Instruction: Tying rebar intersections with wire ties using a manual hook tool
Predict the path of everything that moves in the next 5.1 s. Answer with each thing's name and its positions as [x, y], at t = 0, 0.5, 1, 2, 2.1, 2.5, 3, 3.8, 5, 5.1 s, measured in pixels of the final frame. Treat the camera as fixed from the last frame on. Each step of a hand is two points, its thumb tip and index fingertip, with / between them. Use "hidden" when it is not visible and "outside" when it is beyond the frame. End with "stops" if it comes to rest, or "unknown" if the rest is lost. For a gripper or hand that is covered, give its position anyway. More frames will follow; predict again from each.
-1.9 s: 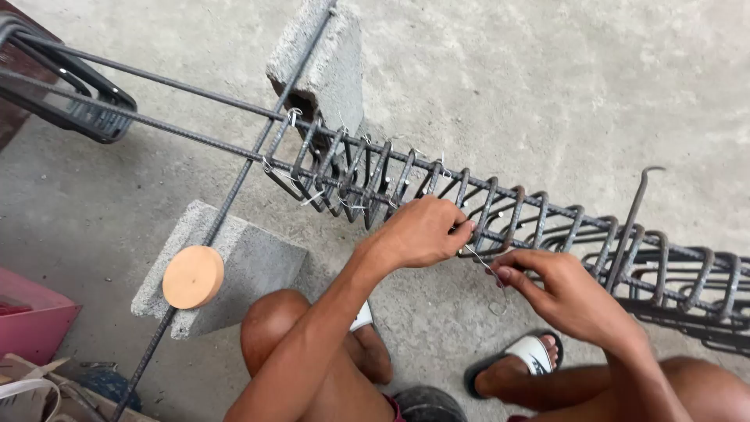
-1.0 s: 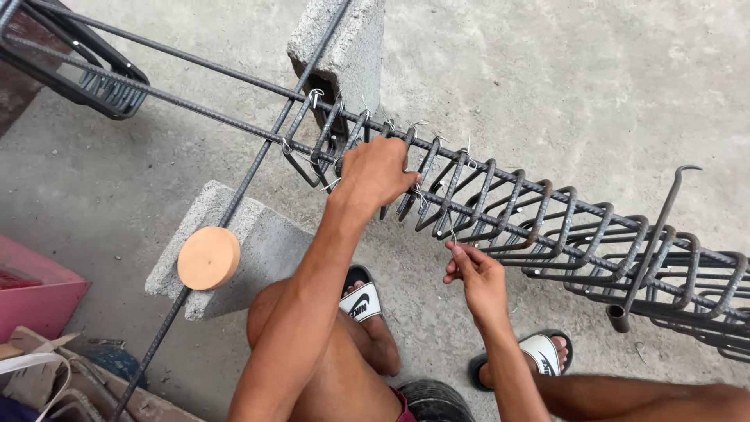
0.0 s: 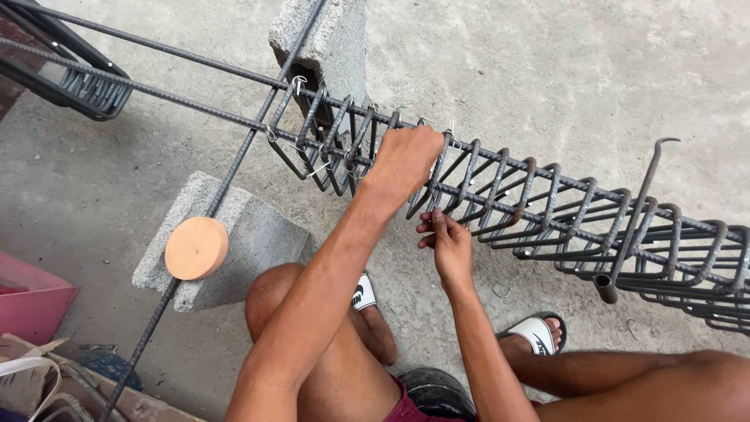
steel rebar tying hook tool: [635, 213] [635, 213] [635, 213] [635, 213] [635, 213] [638, 212] [602, 248] [429, 196] [451, 232] [460, 263]
left hand: [414, 153]/[424, 159] [415, 155]/[425, 158] [427, 177]/[434, 171] [437, 198]/[419, 175] [435, 196]/[420, 180] [429, 189]/[422, 188] [426, 197]/[405, 195] [430, 199]/[409, 183] [422, 200]/[408, 190] [422, 198]/[408, 183]
right hand: [438, 209]/[423, 216] [432, 207]/[421, 223] [445, 208]/[435, 220] [634, 290]/[625, 291] [631, 290]/[640, 286] [601, 262]/[643, 255] [569, 321]/[576, 290] [406, 242]/[411, 221] [444, 284]/[442, 256] [458, 322]/[457, 292]

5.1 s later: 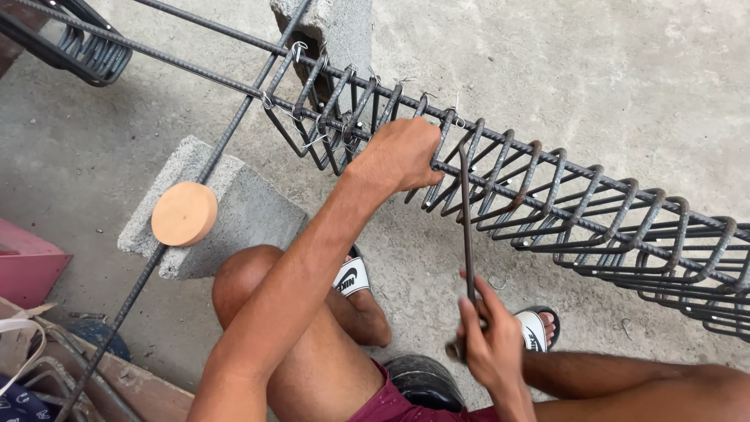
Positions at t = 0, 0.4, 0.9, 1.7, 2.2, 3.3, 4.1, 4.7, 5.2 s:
steel rebar tying hook tool: [468, 240] [453, 259] [452, 266] [450, 264] [439, 274] [446, 262] [440, 266] [438, 263] [444, 261]
left hand: [431, 176]/[417, 161] [432, 173]/[420, 159] [441, 176]/[432, 150] [433, 167]/[431, 153] [433, 171]/[433, 155] [435, 165]/[438, 143] [428, 150]/[436, 141] [430, 144]/[441, 134] [428, 138]/[436, 134]
right hand: [461, 302]/[461, 273] [474, 326]/[485, 292] [462, 320]/[481, 283] [455, 313]/[464, 258] [429, 313]/[428, 270] [444, 303]/[456, 263] [437, 317]/[452, 271] [438, 313]/[450, 298] [445, 316]/[451, 301]

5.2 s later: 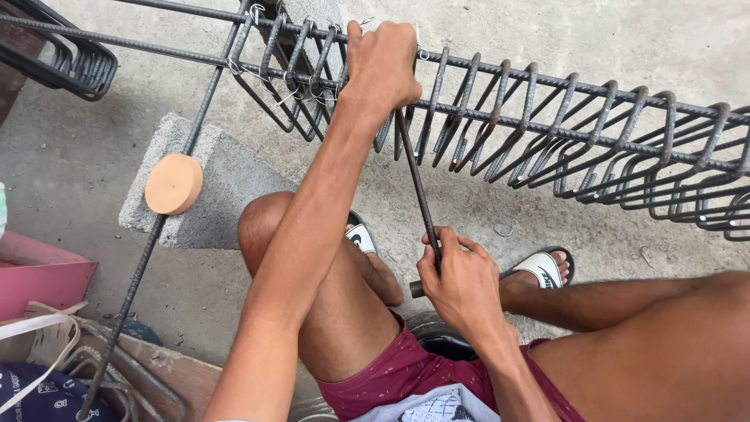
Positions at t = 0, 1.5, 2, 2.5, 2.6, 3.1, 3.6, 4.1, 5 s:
steel rebar tying hook tool: [420, 193] [433, 203] [429, 201] [425, 190] [422, 185] [431, 189] [429, 190] [428, 190] [421, 197]
thin silver tie wire: hidden [396, 108] [393, 111] [393, 108] [391, 106] [390, 100] [392, 98] [393, 100] [399, 85]
left hand: [396, 82]/[403, 76] [400, 98]/[380, 91] [394, 96]/[383, 89] [397, 96]/[381, 88] [399, 94]/[381, 85] [382, 92]/[378, 89] [389, 88]/[383, 82] [385, 86]/[376, 78] [393, 85]/[384, 86]
right hand: [432, 250]/[437, 236] [448, 267]/[444, 265] [445, 274]/[443, 266] [452, 256]/[454, 251] [451, 251]/[451, 249] [496, 276]/[436, 231] [496, 276]/[436, 242] [497, 260]/[454, 237] [488, 276]/[432, 243]

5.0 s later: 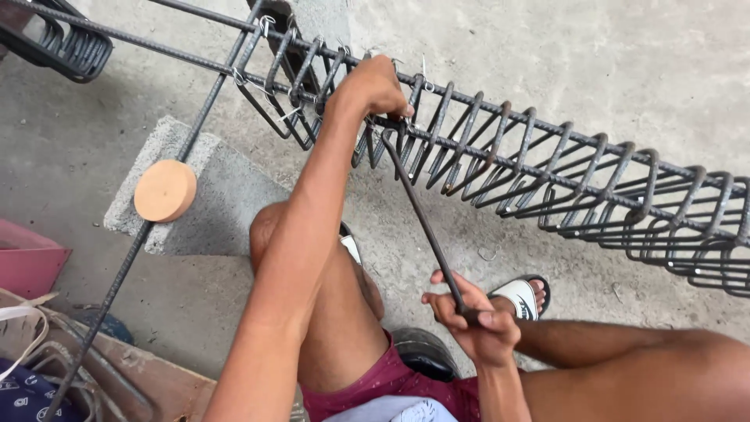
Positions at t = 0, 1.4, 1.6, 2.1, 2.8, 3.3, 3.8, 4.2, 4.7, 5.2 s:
steel rebar tying hook tool: [427, 229] [457, 139] [459, 138] [477, 137] [489, 161] [543, 172] [501, 171] [513, 168] [540, 165] [530, 173]
left hand: [407, 113]/[399, 113] [417, 147]/[416, 147] [416, 147]/[414, 146] [379, 74]/[370, 80] [418, 97]/[404, 102] [463, 198]/[438, 180] [456, 160]/[457, 167] [463, 164]/[462, 170] [469, 186]/[470, 194] [472, 196]/[472, 202]
right hand: [485, 315]/[432, 273] [479, 205]/[443, 172] [481, 206]/[446, 174] [494, 208]/[460, 176] [510, 229]/[472, 195] [554, 261]/[518, 215] [490, 250]/[480, 212] [495, 254]/[487, 214] [522, 250]/[512, 210] [509, 250]/[504, 216]

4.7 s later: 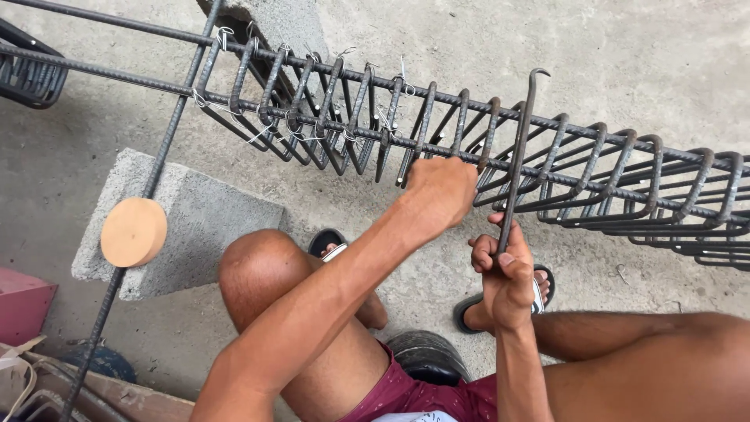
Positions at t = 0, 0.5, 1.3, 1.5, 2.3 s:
steel rebar tying hook tool: [517, 168] [508, 175] [559, 158] [583, 160] [556, 155]
left hand: [448, 191]/[450, 198] [453, 200]/[453, 205] [461, 223]/[449, 226] [463, 252]/[459, 254] [483, 259]/[482, 262]
right hand: [505, 259]/[492, 215] [493, 257]/[485, 220] [534, 254]/[531, 218] [555, 236]/[554, 206] [530, 234]/[571, 191]

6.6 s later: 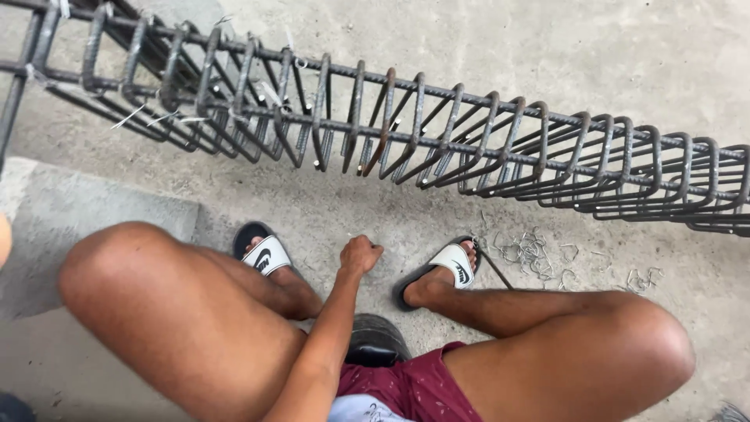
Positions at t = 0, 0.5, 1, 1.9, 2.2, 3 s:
steel rebar tying hook tool: hidden hidden outside [653, 135] [665, 119] [665, 119]
thin silver tie wire: hidden [375, 234] [344, 239] [417, 89] [416, 95] [455, 139]
left hand: [379, 249]/[370, 253] [379, 240]/[373, 245] [381, 245]/[368, 250] [403, 90]/[410, 103] [401, 92]/[414, 98] [436, 122]/[443, 138]

